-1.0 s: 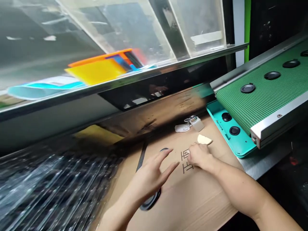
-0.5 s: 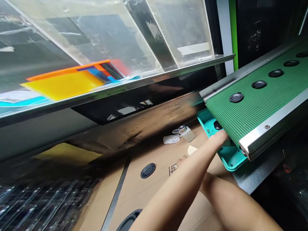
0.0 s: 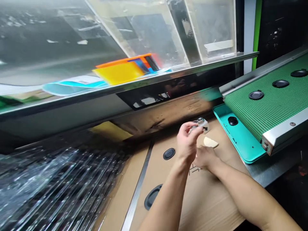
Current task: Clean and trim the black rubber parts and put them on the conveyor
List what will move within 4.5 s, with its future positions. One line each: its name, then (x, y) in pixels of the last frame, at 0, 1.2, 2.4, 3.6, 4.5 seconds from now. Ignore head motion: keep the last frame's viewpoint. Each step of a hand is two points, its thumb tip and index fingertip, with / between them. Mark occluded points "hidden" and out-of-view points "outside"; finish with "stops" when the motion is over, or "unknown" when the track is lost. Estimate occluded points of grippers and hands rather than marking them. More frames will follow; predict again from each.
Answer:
black oval rubber part: (193, 129) (181, 154) (185, 154) stops
cream wiping sponge: (210, 142) (172, 149) (174, 162) (170, 156) (167, 151)
left hand: (203, 130)/(200, 125) (177, 151)/(183, 146) (179, 151)/(186, 147) (180, 152)/(186, 147) (178, 151)/(183, 147)

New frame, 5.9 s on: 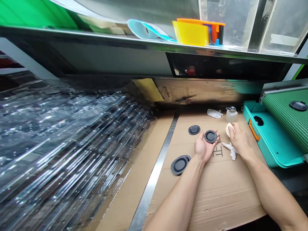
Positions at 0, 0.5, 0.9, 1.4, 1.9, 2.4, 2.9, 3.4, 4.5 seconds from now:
black oval rubber part: (210, 136) (208, 136) (215, 141) (219, 146) (220, 149) (220, 150) (215, 145) (217, 146) (211, 140)
trimming blade wrapped in white cloth: (231, 150) (227, 135) (223, 138) (228, 152) (231, 154) (230, 154) (229, 149) (228, 153) (229, 144)
left hand: (204, 132)/(212, 130) (202, 131)/(210, 130) (208, 132)/(220, 137) (215, 132)/(222, 146) (220, 133)/(223, 150) (220, 134)/(223, 149) (212, 132)/(221, 143) (216, 131)/(222, 147) (208, 133)/(218, 139)
right hand: (230, 128)/(232, 125) (224, 135)/(225, 138) (220, 136)/(218, 136) (222, 139)/(222, 143) (223, 142)/(224, 146) (223, 141)/(223, 146) (224, 139)/(223, 142) (221, 141)/(221, 145) (225, 134)/(224, 137)

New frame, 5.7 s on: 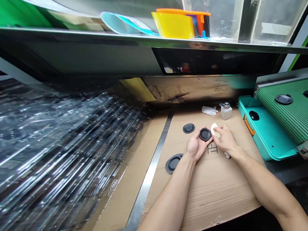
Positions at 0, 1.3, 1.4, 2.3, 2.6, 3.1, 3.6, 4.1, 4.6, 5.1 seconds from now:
black oval rubber part: (205, 134) (190, 128) (192, 129) (190, 130) stops
black oval rubber part: (283, 99) (283, 99) (283, 99) (263, 109) (215, 138) (209, 133) stops
cream wiping sponge: (215, 130) (224, 129) (224, 129) (225, 129) (225, 131) (207, 138) (209, 134) (221, 122) (216, 135) (215, 139)
left hand: (201, 130)/(206, 128) (188, 120)/(186, 125) (192, 123)/(189, 127) (261, 102)/(256, 106) (214, 130)/(212, 130) (205, 129)/(213, 128) stops
right hand: (214, 137)/(213, 132) (223, 132)/(224, 128) (223, 133)/(224, 130) (221, 133)/(223, 129) (223, 134)/(224, 131) (208, 141)/(207, 136) (212, 136)/(210, 131) (220, 127)/(220, 120) (216, 138)/(214, 129) (217, 142)/(214, 141)

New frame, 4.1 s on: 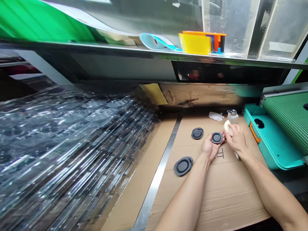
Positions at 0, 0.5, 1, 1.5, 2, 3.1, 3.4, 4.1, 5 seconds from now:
cream wiping sponge: (228, 127) (223, 140) (222, 143) (223, 136) (220, 135) (221, 131) (220, 133) (235, 132) (237, 132)
trimming blade wrapped in white cloth: (237, 155) (237, 155) (237, 155) (237, 155) (237, 155) (237, 155) (237, 155) (237, 155) (227, 135)
right hand: (227, 132)/(227, 125) (222, 143)/(221, 133) (223, 147)/(221, 145) (221, 138)/(221, 136) (220, 135)/(221, 134) (219, 137)/(220, 131) (219, 138)/(219, 132) (235, 132)/(237, 134) (226, 135)/(225, 138)

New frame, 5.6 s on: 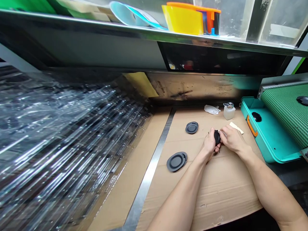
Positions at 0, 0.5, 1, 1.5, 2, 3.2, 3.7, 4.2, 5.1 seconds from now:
black oval rubber part: (217, 137) (219, 138) (220, 140) (221, 141) (221, 141) (219, 141) (213, 131) (214, 130) (218, 144)
cream wiping sponge: (236, 127) (236, 127) (236, 127) (236, 127) (236, 127) (236, 127) (236, 127) (230, 125) (230, 130)
trimming blade wrapped in white cloth: (221, 132) hidden hidden hidden hidden hidden (236, 150) stops
left hand: (213, 127)/(220, 138) (217, 128)/(222, 145) (218, 132)/(222, 147) (219, 133)/(222, 148) (219, 133)/(223, 148) (218, 131)/(225, 140) (220, 131)/(207, 122) (222, 133)/(208, 119) (222, 148)/(220, 135)
right hand: (221, 132)/(221, 134) (225, 136)/(225, 140) (224, 136)/(224, 140) (224, 137)/(225, 142) (225, 137)/(225, 142) (222, 134)/(221, 137) (223, 134)/(226, 138) (229, 129)/(229, 123) (227, 132)/(228, 126)

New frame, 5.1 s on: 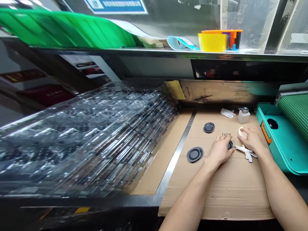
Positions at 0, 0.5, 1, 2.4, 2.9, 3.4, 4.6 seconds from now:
black oval rubber part: (230, 145) (192, 156) (195, 153) (189, 153) stops
black oval rubber part: outside outside outside outside (224, 137) (222, 134) (223, 133)
cream wiping sponge: (242, 133) (244, 134) (244, 134) hidden (244, 128) (225, 125) (221, 138)
left hand: (233, 150)/(233, 138) (197, 159)/(198, 143) (198, 159)/(202, 144) outside (225, 134)/(228, 132) (221, 128)/(228, 128) (221, 128)/(229, 130)

